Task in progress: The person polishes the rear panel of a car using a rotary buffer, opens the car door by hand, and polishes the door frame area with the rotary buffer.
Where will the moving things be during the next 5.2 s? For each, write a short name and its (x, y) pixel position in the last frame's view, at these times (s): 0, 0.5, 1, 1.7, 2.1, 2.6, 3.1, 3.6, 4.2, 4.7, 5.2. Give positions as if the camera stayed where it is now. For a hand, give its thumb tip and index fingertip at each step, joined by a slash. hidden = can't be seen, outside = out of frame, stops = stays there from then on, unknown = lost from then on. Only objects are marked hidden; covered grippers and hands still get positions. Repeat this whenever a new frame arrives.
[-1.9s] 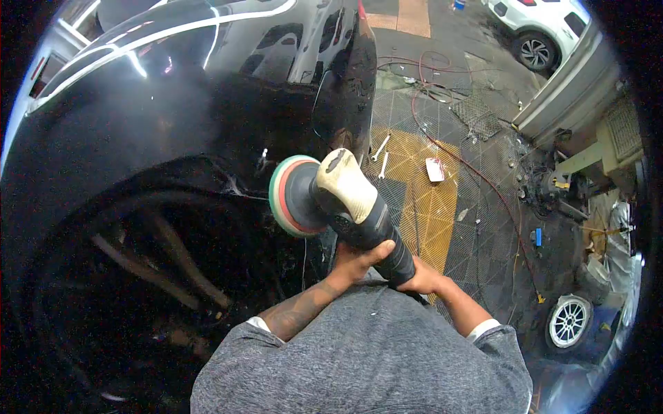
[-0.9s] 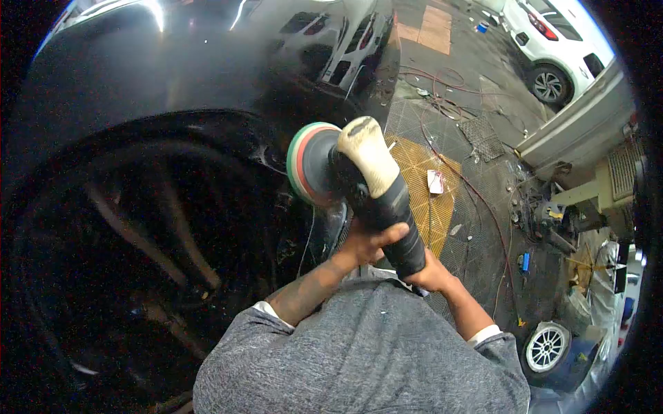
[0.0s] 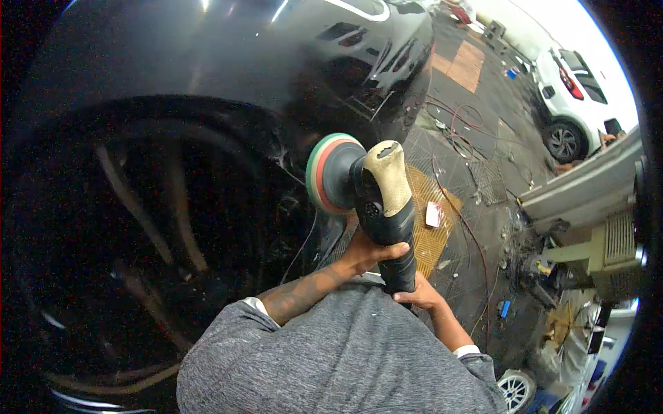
rotary buffer with green pad: (373, 199) (368, 197) (367, 196) (361, 193) (364, 192) (366, 191) (383, 172) (366, 195) (372, 186) (373, 186) (371, 192)
left hand: (404, 249)/(401, 221) (422, 241)/(414, 213) (430, 230)/(417, 201) (427, 228)/(414, 196) (426, 229)/(415, 200) (427, 229)/(416, 200) (436, 217)/(421, 186) (429, 230)/(419, 202) (429, 228)/(418, 200) (430, 229)/(419, 201) (432, 230)/(425, 200)
right hand: (394, 299)/(390, 277) (428, 269)/(425, 257) (437, 252)/(435, 242) (434, 252)/(431, 238) (437, 254)/(435, 239) (433, 253)/(430, 236) (436, 248)/(433, 234) (434, 255)/(432, 241) stops

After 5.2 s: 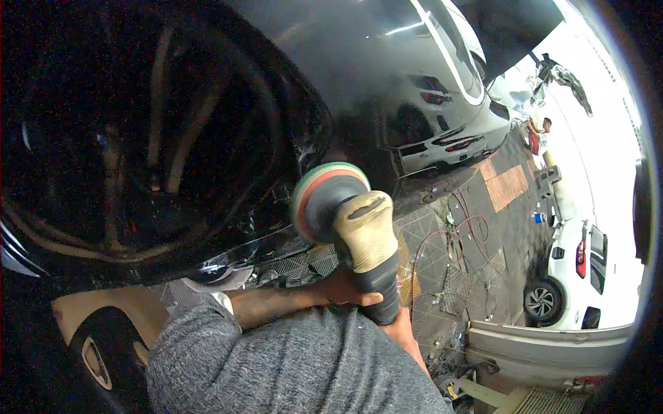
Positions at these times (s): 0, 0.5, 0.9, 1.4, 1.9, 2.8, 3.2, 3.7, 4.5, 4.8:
rotary buffer with green pad: (355, 234) (381, 227) (361, 238) (358, 250) (376, 244) (348, 237) (356, 227) (361, 225) (364, 217) (365, 217)
left hand: (382, 299)/(394, 271) (388, 292)/(397, 267) (370, 306)/(385, 276) (356, 322)/(374, 284) (371, 318)/(384, 283) (361, 302)/(370, 263) (373, 292)/(381, 255) (376, 293)/(387, 250) stops
right hand: (368, 319)/(375, 308) (364, 320)/(372, 310) (352, 328)/(361, 322) (343, 337)/(351, 334) (344, 332)/(349, 324) (344, 318)/(352, 309) (350, 307)/(356, 300) (352, 309)/(358, 299) (352, 305)/(356, 298) (354, 304)/(359, 298)

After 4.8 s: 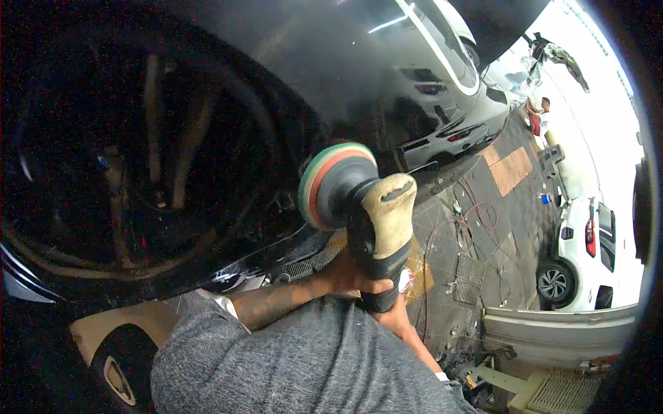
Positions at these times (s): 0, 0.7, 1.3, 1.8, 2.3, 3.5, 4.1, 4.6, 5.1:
rotary buffer with green pad: (371, 216) (368, 231) (375, 223) (371, 232) (351, 239) (362, 221) (371, 223) (361, 209) (361, 222)
left hand: (390, 288)/(392, 246) (392, 294)/(396, 258) (396, 293)/(400, 247) (392, 301)/(401, 264) (381, 297)/(388, 273) (401, 281)/(402, 250) (406, 281)/(407, 251) (398, 269)/(395, 237) (402, 279)/(402, 250)
right hand: (366, 303)/(371, 296) (373, 313)/(378, 303) (374, 303)/(378, 293) (377, 323)/(383, 313) (371, 319)/(378, 309) (389, 308)/(392, 295) (399, 305)/(401, 293) (387, 296)/(388, 286) (395, 307)/(398, 293)

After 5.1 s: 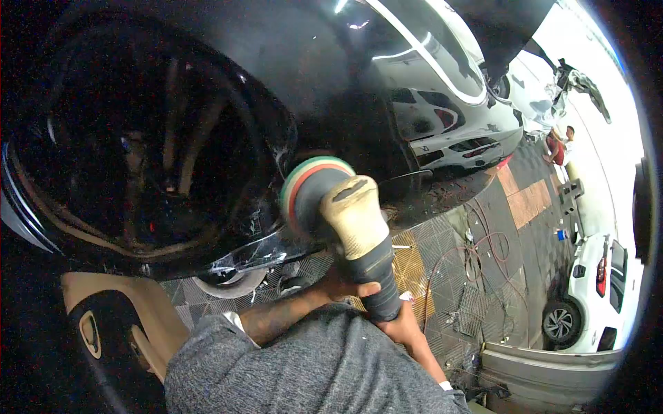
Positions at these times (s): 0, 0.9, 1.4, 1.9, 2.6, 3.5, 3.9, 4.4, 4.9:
rotary buffer with green pad: (346, 224) (364, 220) (388, 220) (350, 218) (361, 223) (356, 236) (359, 237) (380, 221) (395, 221)
left hand: (377, 287)/(384, 257) (387, 286)/(395, 256) (405, 282)/(410, 254) (368, 292)/(379, 258) (358, 298)/(373, 252) (357, 311)/(375, 271) (355, 308)/(371, 274) (367, 292)/(382, 261) (382, 287)/(397, 262)
right hand: (372, 320)/(380, 306) (376, 325)/(381, 307) (393, 318)/(392, 309) (352, 325)/(365, 309) (339, 313)/(347, 303) (341, 331)/(349, 327) (342, 325)/(351, 318) (339, 314)/(351, 303) (346, 319)/(356, 309)

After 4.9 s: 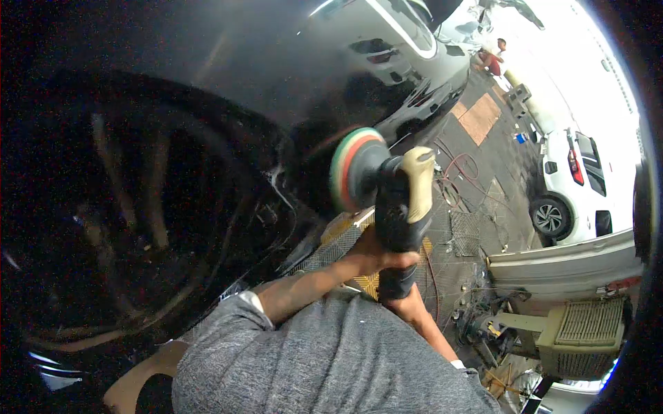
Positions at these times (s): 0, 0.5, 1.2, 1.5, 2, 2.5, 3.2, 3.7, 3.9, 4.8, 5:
rotary buffer with green pad: (392, 194) (352, 227) (375, 218) (322, 251) (353, 231) (340, 245) (373, 211) (403, 176) (379, 180) (379, 182) (407, 164)
left hand: (414, 263)/(412, 232) (382, 296)/(380, 260) (398, 277)/(395, 252) (366, 300)/(372, 272) (380, 290)/(378, 260) (374, 294)/(375, 276) (405, 266)/(402, 247) (442, 228)/(434, 206) (427, 236)/(421, 206) (433, 230)/(427, 202) (446, 215)/(436, 191)
right hand: (381, 296)/(384, 284) (372, 311)/(377, 300) (365, 305)/(369, 289) (363, 309)/(366, 300) (357, 307)/(358, 294) (352, 316)/(352, 299) (383, 300)/(387, 286) (412, 274)/(413, 263) (414, 263)/(413, 253) (423, 255)/(423, 246) (420, 249)/(420, 241)

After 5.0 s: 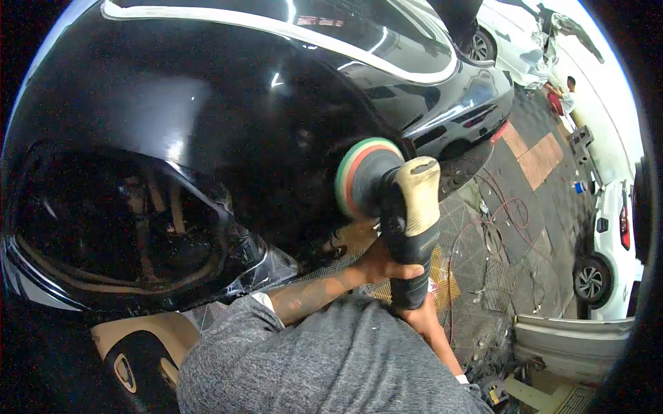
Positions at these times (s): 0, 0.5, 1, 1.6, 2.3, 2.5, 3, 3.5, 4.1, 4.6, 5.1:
rotary buffer with green pad: (399, 207) (364, 216) (342, 236) (336, 240) (354, 241) (316, 250) (405, 208) (325, 242) (352, 222) (352, 220) (344, 228)
left hand: (419, 275)/(424, 244) (389, 292)/(395, 253) (375, 299)/(383, 268) (361, 310)/(369, 277) (352, 315)/(365, 287) (332, 325)/(347, 294) (419, 281)/(426, 240) (393, 283)/(383, 238) (415, 268)/(407, 224) (410, 272)/(401, 224) (392, 290)/(394, 241)
right hand: (395, 302)/(401, 293) (382, 313)/(388, 302) (378, 319)/(386, 305) (358, 322)/(369, 310) (334, 332)/(350, 317) (329, 336)/(343, 324) (391, 310)/(396, 298) (413, 290)/(408, 272) (431, 278)/(430, 263) (421, 281)/(416, 266) (399, 291)/(399, 276)

